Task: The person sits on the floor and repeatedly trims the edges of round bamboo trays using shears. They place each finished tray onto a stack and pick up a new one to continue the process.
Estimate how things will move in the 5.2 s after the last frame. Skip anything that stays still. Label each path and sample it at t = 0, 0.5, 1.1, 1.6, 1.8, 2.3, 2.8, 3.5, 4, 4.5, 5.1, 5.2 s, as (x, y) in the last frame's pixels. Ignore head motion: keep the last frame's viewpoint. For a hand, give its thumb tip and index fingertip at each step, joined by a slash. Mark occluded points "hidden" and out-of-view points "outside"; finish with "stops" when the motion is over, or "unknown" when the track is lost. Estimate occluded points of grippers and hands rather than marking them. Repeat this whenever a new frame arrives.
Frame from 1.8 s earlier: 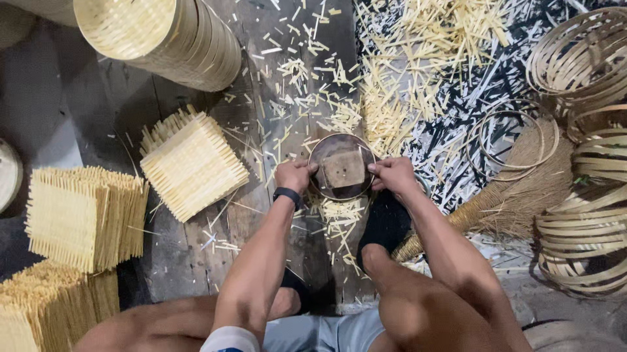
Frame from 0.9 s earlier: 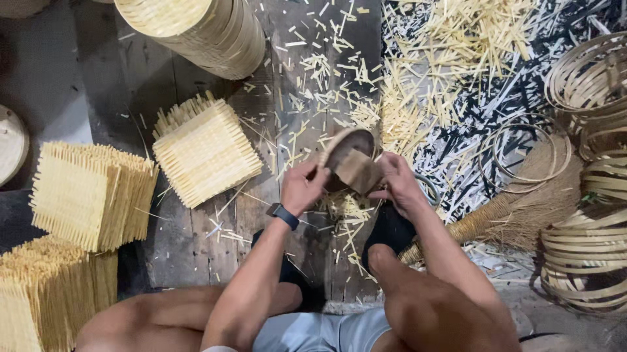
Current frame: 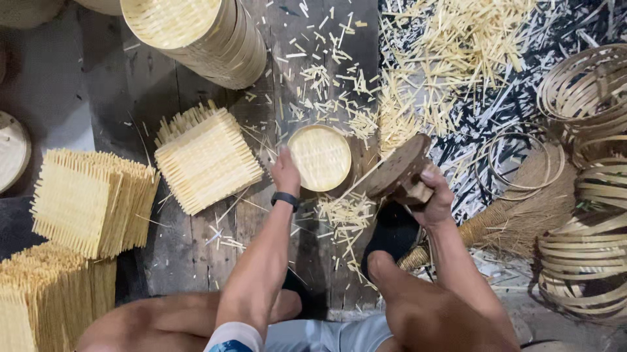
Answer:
round wooden mold with block handle: (400, 171) (400, 179) (392, 187) (383, 184) (378, 184) (329, 172) (321, 185) (321, 185) hidden hidden hidden hidden
round woven bamboo tray: (318, 157) (328, 160) outside outside outside outside stops
woven bamboo mat formed into a tray: (209, 161) (209, 161) (209, 161) (209, 161) (209, 161) (209, 161) (203, 164) (307, 153) (343, 164) (339, 162) stops
large metal shears: (386, 172) (386, 172) (386, 172) (386, 172) (386, 172) (388, 178) (391, 185) (413, 161) (434, 170) stops
thin bamboo hoop: (511, 166) (511, 166) (511, 166) (511, 166) (511, 166) (511, 166) (511, 166) (511, 166) (511, 166) (511, 166) (535, 133) (481, 142)
left hand: (284, 149)/(291, 150) (290, 180)/(302, 172) (162, 41)/(177, 31) (164, 57)/(178, 44) (167, 60)/(179, 48) (321, 158)/(318, 159) (226, 181)/(219, 157) (305, 187)/(315, 175) (308, 170)/(293, 159) (308, 167)/(303, 163) (315, 158)/(311, 144) (379, 175)/(382, 152)
right hand: (424, 176)/(406, 164) (424, 181)/(415, 165) (421, 188)/(414, 175) (414, 184)/(409, 170) (410, 184)/(404, 169) (378, 156)/(357, 158) (381, 188)/(397, 175) (414, 176)/(437, 173) (376, 165)/(381, 158) (384, 163)/(393, 154) (500, 167)/(500, 162) (467, 160)/(460, 159)

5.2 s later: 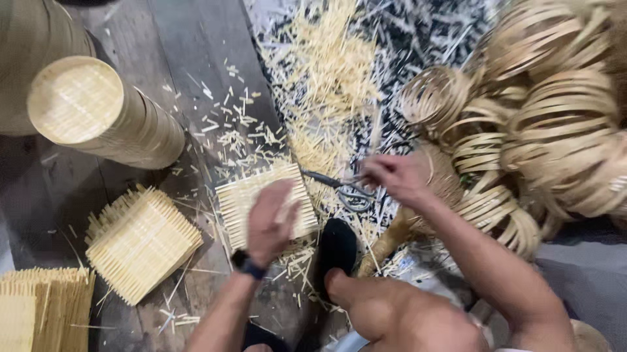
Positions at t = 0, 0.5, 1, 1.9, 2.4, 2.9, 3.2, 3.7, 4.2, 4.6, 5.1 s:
thin bamboo hoop: (373, 152) (305, 286) (295, 307) (266, 233) (275, 201) (277, 195) (277, 196) (280, 195) (279, 199) (283, 190) (280, 193)
left hand: (299, 203)/(293, 184) (231, 247)/(256, 245) (183, 231)/(221, 274) (206, 205)/(211, 224) (240, 207)/(236, 202) (245, 206)/(239, 202) (247, 207)/(240, 203) (249, 206)/(242, 202) (262, 178)/(260, 170) (262, 170)/(262, 168) (260, 172)/(261, 169)
right hand: (367, 169)/(363, 170) (259, 272)/(260, 253) (234, 289)/(232, 283) (280, 190)/(289, 210) (298, 189)/(301, 181) (302, 186)/(305, 178) (302, 184)/(305, 177) (304, 183)/(308, 177) (272, 235)/(264, 193) (272, 226)/(262, 202) (271, 236)/(258, 204)

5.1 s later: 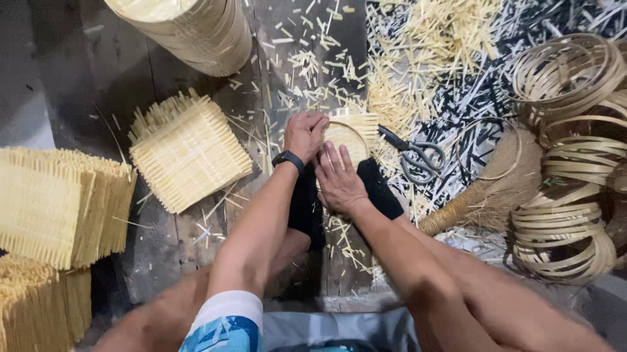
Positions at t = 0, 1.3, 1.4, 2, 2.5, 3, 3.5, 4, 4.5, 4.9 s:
round wooden mold with block handle: hidden hidden hidden (338, 153) (342, 150) (344, 153) (352, 158) (346, 156) stops
woven bamboo mat formed into a tray: (345, 142) (330, 161) (336, 165) (338, 164) (338, 149) (339, 154) (347, 159) (342, 157) stops
large metal shears: (411, 153) (411, 153) (411, 153) (406, 151) (415, 159) (389, 153) (388, 147) stops
thin bamboo hoop: (338, 152) (325, 149) (335, 160) hidden hidden hidden hidden hidden hidden hidden
left hand: (326, 123)/(327, 121) (306, 138)/(301, 142) (313, 141)/(298, 131) (332, 187)/(341, 174) (355, 169)/(339, 127) (354, 178)/(326, 137) (350, 184)/(347, 136) (353, 185)/(345, 136) (353, 181)/(339, 136) (353, 185)/(348, 143)
right hand: (318, 192)/(316, 156) (315, 120)/(324, 118) (350, 97)/(350, 91) (422, 178)/(431, 161) (417, 184)/(424, 179) (395, 168)/(413, 149) (398, 159)/(416, 148) stops

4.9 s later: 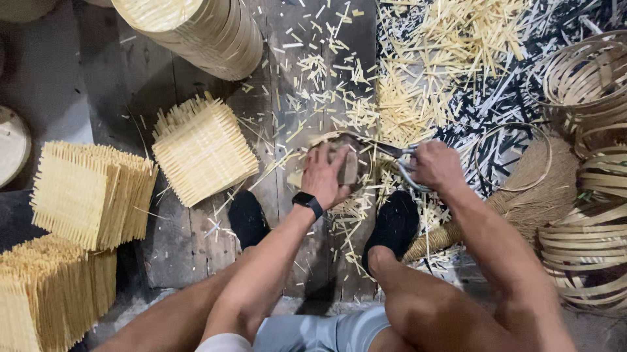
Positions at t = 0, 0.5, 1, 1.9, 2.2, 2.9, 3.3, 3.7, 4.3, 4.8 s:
round wooden mold with block handle: (340, 162) (340, 163) (342, 165) (342, 168) (347, 169) (346, 172) (340, 169) (342, 170) (354, 181) (354, 181)
woven bamboo mat formed into a tray: (338, 162) (340, 163) (342, 165) (342, 168) (347, 169) (346, 172) (340, 169) (342, 170) hidden hidden
large metal shears: (395, 153) (393, 154) (385, 155) (391, 154) (396, 164) (398, 158) (395, 157) (409, 155) (439, 140) (439, 140)
thin bamboo hoop: hidden hidden hidden hidden (347, 167) (345, 171) (338, 168) (341, 170) (349, 177) (352, 183)
left hand: (348, 190)/(344, 148) (354, 185)/(327, 142) (344, 196)/(349, 145) (340, 185)/(336, 141) (348, 187)/(341, 143) (337, 189)/(355, 152) (350, 195)/(352, 153) (347, 201)/(358, 164) (336, 151)/(334, 145) (334, 160)/(331, 155)
right hand: (405, 162)/(422, 158) (403, 164)/(420, 156) (397, 167)/(420, 158) (398, 164)/(418, 162) (397, 177)/(419, 167) (409, 166)/(427, 156) (405, 170)/(424, 160) (408, 163)/(422, 160) (375, 163)/(377, 160) (377, 161)/(378, 159)

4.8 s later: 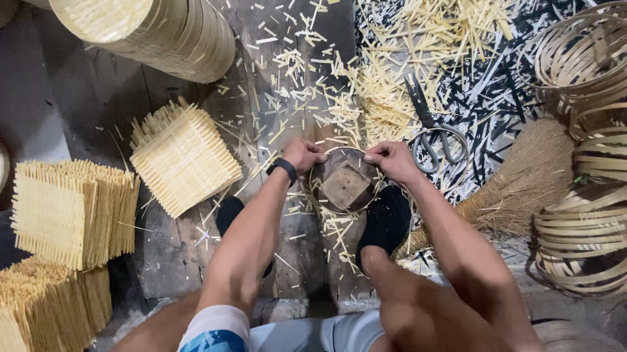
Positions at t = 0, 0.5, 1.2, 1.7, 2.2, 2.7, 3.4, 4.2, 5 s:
round wooden mold with block handle: (345, 181) (345, 181) (342, 167) (343, 170) (392, 168) (346, 173) (335, 178) (329, 165) (317, 159)
woven bamboo mat formed into a tray: hidden hidden (343, 167) (336, 165) (316, 160) (304, 96) outside outside (116, 0)
thin bamboo hoop: (344, 180) (345, 183) (342, 167) hidden hidden hidden hidden hidden hidden
left hand: (323, 158)/(320, 153) (316, 184)/(312, 189) (329, 190)/(329, 192) (325, 177)/(322, 160) (281, 144)/(282, 138) (297, 154)/(307, 137) (115, 44)/(123, 48) (124, 48)/(136, 32) (199, 186)/(196, 174)
right hand: (367, 157)/(368, 154) (374, 174)/(374, 175) (370, 179)/(371, 182) (351, 176)/(365, 160) (418, 161)/(407, 158) (371, 175)/(362, 155) (358, 165)/(360, 166) (356, 154)/(355, 155) (348, 161)/(345, 164)

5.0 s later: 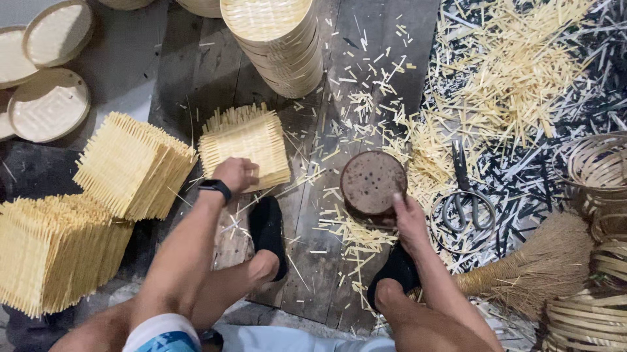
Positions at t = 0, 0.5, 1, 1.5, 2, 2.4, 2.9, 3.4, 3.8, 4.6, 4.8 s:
thin bamboo hoop: (464, 222) (464, 222) (464, 218) (464, 215) (482, 217) (415, 266) (392, 266) (381, 208) (376, 205) (375, 182) (375, 181)
square woven bamboo mat: (245, 152) (379, 183) stops
left hand: (253, 178)/(253, 166) (373, 223)/(388, 212) (347, 181)/(341, 177) (334, 165)/(310, 146) (457, 201)/(473, 179) (402, 184)/(416, 213) (358, 171)/(376, 204) (343, 156)/(348, 177) (350, 153)/(337, 171) (343, 176)/(340, 171) (344, 173)/(340, 170)
right hand: (397, 195)/(390, 197) (411, 188)/(413, 186) (413, 193)/(417, 191) (457, 244)/(463, 239) (521, 222)/(512, 216) (416, 232)/(415, 217) (359, 220)/(366, 208) (437, 178)/(416, 193) (420, 177)/(420, 208) (409, 188)/(414, 183) (409, 187)/(415, 183)

